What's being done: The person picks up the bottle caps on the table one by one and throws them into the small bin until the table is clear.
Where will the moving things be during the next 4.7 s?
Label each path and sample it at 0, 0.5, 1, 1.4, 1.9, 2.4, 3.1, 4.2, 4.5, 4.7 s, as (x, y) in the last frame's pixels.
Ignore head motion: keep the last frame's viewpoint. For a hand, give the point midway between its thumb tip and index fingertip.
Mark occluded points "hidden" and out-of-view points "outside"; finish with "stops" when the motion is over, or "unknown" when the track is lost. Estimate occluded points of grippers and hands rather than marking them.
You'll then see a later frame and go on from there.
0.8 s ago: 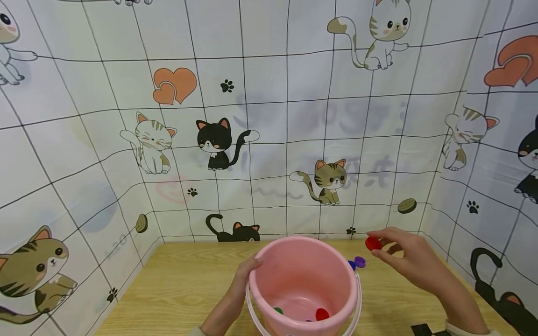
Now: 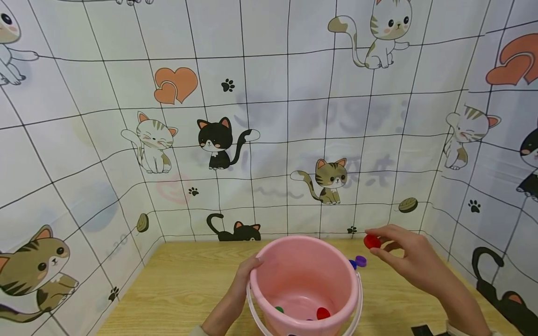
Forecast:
red bottle cap: (372, 242) (367, 244) (359, 248) (353, 247) (335, 239) (311, 231) (299, 229) (297, 234) stops
right hand: (370, 243) (365, 247) (358, 251) (352, 252) (334, 246) (312, 238) (299, 235) (298, 240) stops

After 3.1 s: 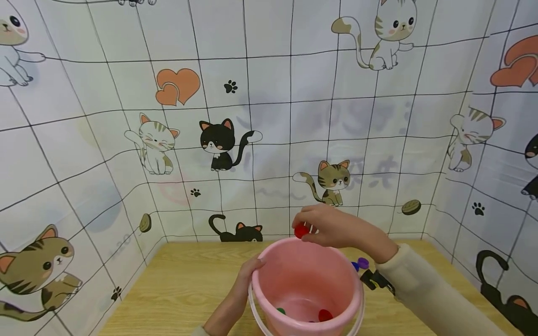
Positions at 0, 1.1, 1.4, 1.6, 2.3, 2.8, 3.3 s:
right hand: (302, 237) (301, 242) (302, 243) (303, 243) (308, 241) (327, 233) (350, 254)

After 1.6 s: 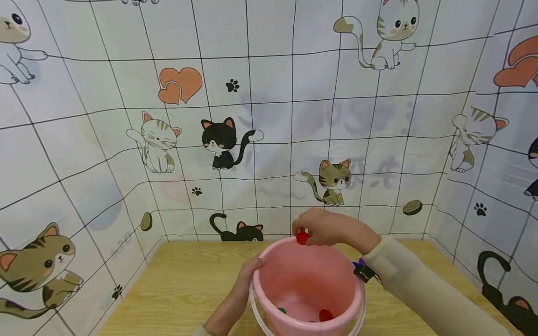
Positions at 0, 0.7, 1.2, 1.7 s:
right hand: (304, 242) (309, 240) (329, 232) (351, 254)

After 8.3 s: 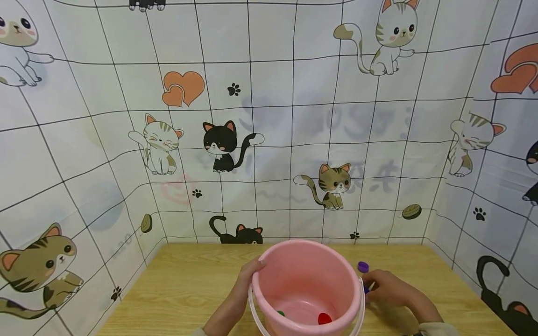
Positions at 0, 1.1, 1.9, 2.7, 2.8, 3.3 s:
blue bottle cap: (366, 288) (367, 283) (371, 279) (372, 275) stops
right hand: (362, 296) (368, 286) (371, 281) (373, 279) stops

